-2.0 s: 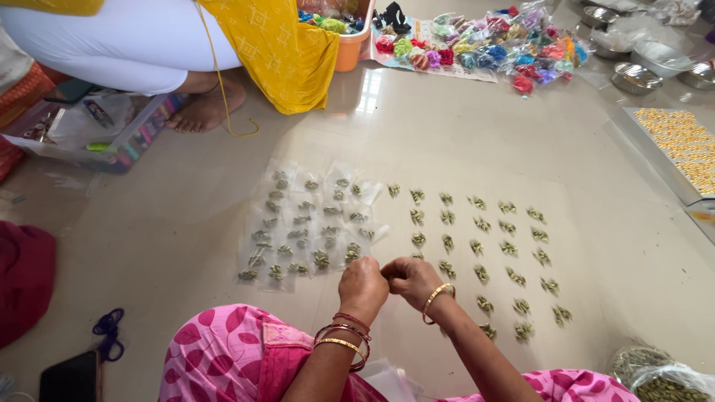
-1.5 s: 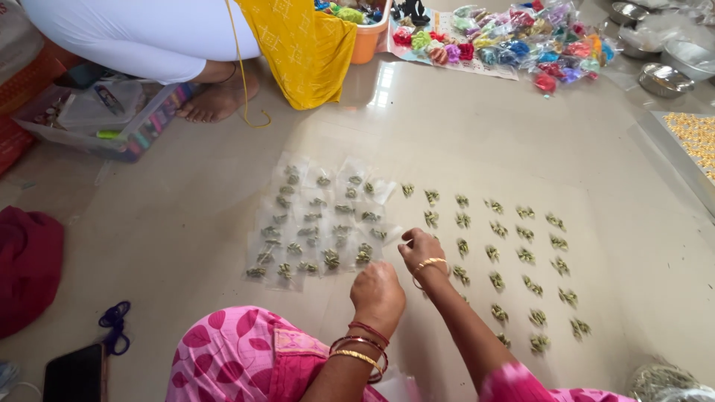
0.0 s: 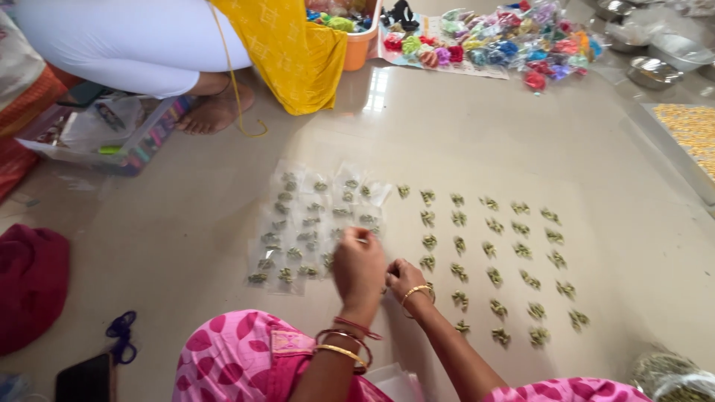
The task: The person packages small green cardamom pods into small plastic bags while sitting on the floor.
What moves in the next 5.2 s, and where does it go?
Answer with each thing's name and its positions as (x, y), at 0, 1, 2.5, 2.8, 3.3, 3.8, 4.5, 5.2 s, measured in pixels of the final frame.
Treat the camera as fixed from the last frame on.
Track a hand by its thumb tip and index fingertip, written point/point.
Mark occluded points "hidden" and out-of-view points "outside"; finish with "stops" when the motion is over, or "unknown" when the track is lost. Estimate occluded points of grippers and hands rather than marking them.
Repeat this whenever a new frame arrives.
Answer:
small clear plastic bag: (380, 286) hidden hidden hidden hidden hidden hidden (358, 276)
stack of empty plastic bags: (391, 383) (391, 383) (391, 380) (405, 349) (410, 342) (408, 348) stops
small clear plastic bag: hidden hidden hidden hidden hidden (425, 328) (426, 277) (428, 308)
left hand: (368, 234)/(364, 234) (385, 246)/(381, 249) (400, 270)/(385, 274) (400, 270)/(385, 273) (400, 272)/(384, 274) (400, 275)/(385, 277) (419, 286)/(416, 288) (427, 280)/(423, 290)
right hand: (387, 273)/(392, 272) (414, 373)/(411, 371) (400, 390)/(398, 374) (406, 348)/(416, 332) (423, 330)/(427, 315) (428, 318)/(430, 316) (440, 287)/(438, 290) (438, 283)/(435, 292)

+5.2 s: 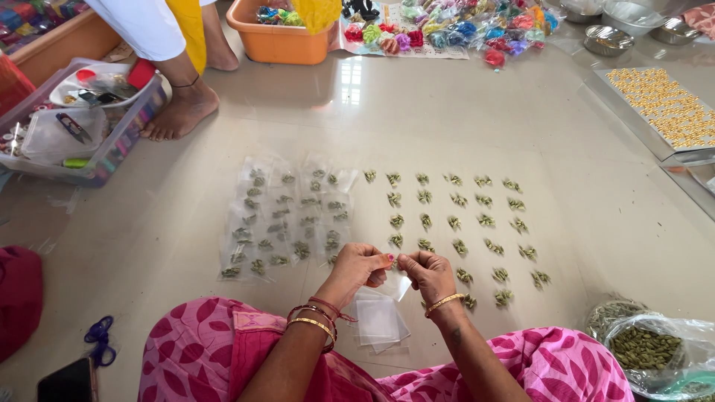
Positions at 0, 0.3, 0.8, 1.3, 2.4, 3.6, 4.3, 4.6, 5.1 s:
small clear plastic bag: (394, 281) (393, 280) (392, 275) (392, 266) hidden hidden hidden (357, 280) (361, 293)
small pile of cardamom pods: (370, 175) (370, 175) (370, 175) (370, 175) (370, 175) (392, 224) (358, 245) hidden hidden
left hand: (390, 255)/(388, 265) (389, 254)/(384, 271) (386, 252)/(388, 265) (383, 255)/(387, 261) (363, 267)/(365, 268) (353, 270)/(353, 268) (353, 263)/(354, 263) (361, 266)/(355, 264) (363, 245)/(350, 252)
right hand: (401, 257)/(400, 266) (401, 255)/(399, 269) (399, 258)/(400, 260) (401, 255)/(401, 259) (373, 188)/(370, 177) (393, 212)/(393, 215) (362, 238)/(359, 237) (369, 261)/(365, 262) (375, 279)/(377, 278)

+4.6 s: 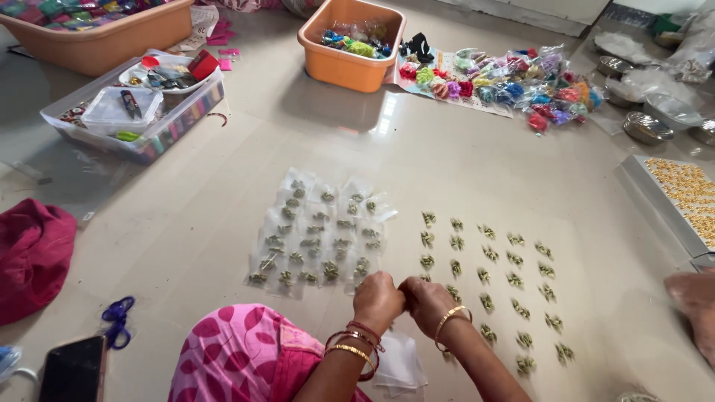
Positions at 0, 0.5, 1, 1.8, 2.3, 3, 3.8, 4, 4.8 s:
small clear plastic bag: (400, 316) (402, 331) (308, 296) (324, 299) stops
small clear plastic bag: hidden hidden hidden hidden (440, 347) (448, 348) (450, 331) (452, 347) (454, 346)
left hand: (397, 299)/(390, 294) (409, 279)/(392, 283) (425, 280)/(410, 271) (411, 271)/(400, 273) (440, 328)/(437, 331) (451, 325)/(440, 334) (452, 313)/(444, 326) (449, 319)/(443, 325) (449, 324)/(442, 327)
right hand: (407, 296)/(402, 296) (405, 314)/(406, 313) (323, 284)/(329, 280) (418, 339)/(418, 335) (450, 327)/(448, 333) (453, 323)/(451, 334) (458, 317)/(454, 323) (461, 322)/(463, 321) (463, 321)/(465, 323)

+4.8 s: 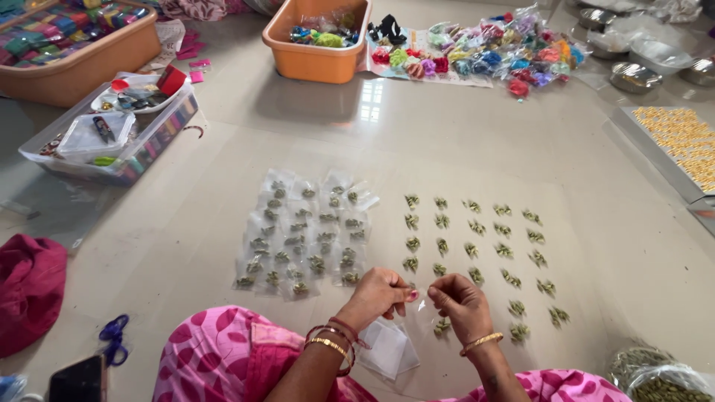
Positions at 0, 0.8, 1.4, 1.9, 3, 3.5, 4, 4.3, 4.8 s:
small clear plastic bag: (422, 314) (410, 307) (400, 313) (379, 314) (384, 311) (375, 312) (380, 307) (360, 297) (329, 281)
left hand: (414, 294)/(409, 298) (413, 294)/(409, 296) (399, 302)/(392, 299) (376, 285)/(375, 286) (378, 284)/(375, 283) (370, 283)/(367, 281) (375, 271)/(368, 275) (390, 259)/(373, 260) (384, 254)/(372, 255)
right hand: (430, 291)/(433, 293) (414, 309)/(408, 309) (391, 317)/(391, 313) (420, 297)/(405, 280) (399, 290)/(390, 276) (397, 309)/(400, 304) (389, 297)/(394, 293) (388, 267)/(369, 280) (383, 317)/(393, 306)

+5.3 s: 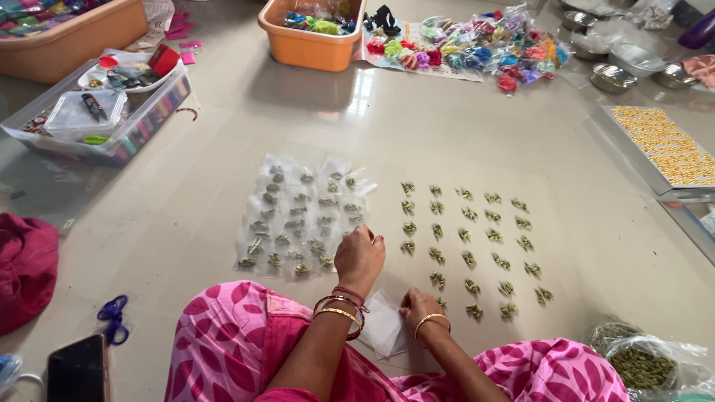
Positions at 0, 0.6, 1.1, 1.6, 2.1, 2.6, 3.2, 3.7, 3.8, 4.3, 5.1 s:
small clear plastic bag: (399, 312) (409, 280) (414, 298) (423, 299) (414, 273) (415, 281) (417, 292) (415, 288) (415, 292) (401, 280) (382, 290)
left hand: (381, 237)/(371, 242) (411, 283)/(408, 286) (415, 277)/(407, 283) (420, 273)/(413, 284) (415, 274)/(406, 276) (419, 263)/(410, 281) (414, 259)/(409, 279) (410, 262)/(408, 280) (410, 264)/(407, 283) (407, 260)/(407, 269) (379, 271)/(375, 271)
right hand: (403, 310)/(408, 304) (422, 283)/(422, 284) (420, 278)/(419, 286) (424, 272)/(425, 291) (421, 277)/(421, 282) (423, 265)/(419, 278) (426, 270)/(429, 269) (423, 272)/(425, 271) (423, 274)/(423, 274) (409, 299)/(395, 284) (403, 279)/(395, 276)

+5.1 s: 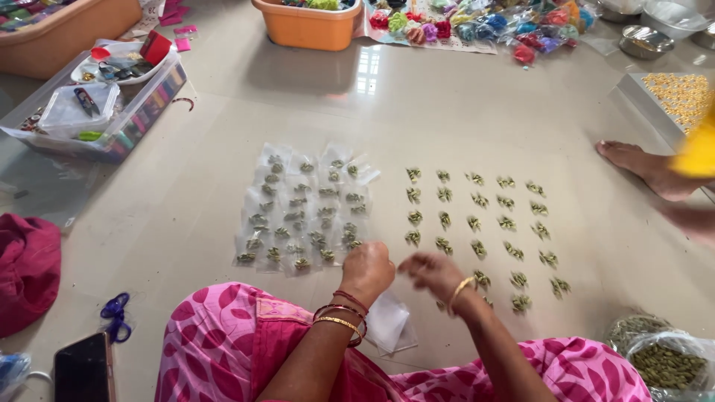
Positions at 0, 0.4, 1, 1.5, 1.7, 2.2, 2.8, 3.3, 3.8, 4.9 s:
small clear plastic bag: (387, 285) (388, 288) (390, 284) (394, 289) (392, 287) (372, 274) (349, 259) stops
small pile of cardamom pods: (412, 238) (420, 245) (430, 255) (404, 261) hidden hidden hidden hidden hidden hidden
left hand: (384, 265)/(380, 265) (388, 262)/(383, 261) (390, 258)/(383, 257) (392, 259)/(384, 258) (391, 257)/(383, 258) (425, 251)/(405, 241) (428, 262)/(413, 251) (401, 235)/(392, 233) (404, 250)/(390, 251) (415, 267)/(406, 274)
right hand: (410, 272)/(401, 269) (417, 253)/(409, 232) (429, 249)/(428, 246) (406, 263)/(402, 255) (410, 259)/(411, 254) (397, 259)/(394, 260) (353, 251)/(371, 241) (392, 309)/(401, 286) (408, 295)/(415, 290) (419, 271)/(417, 278)

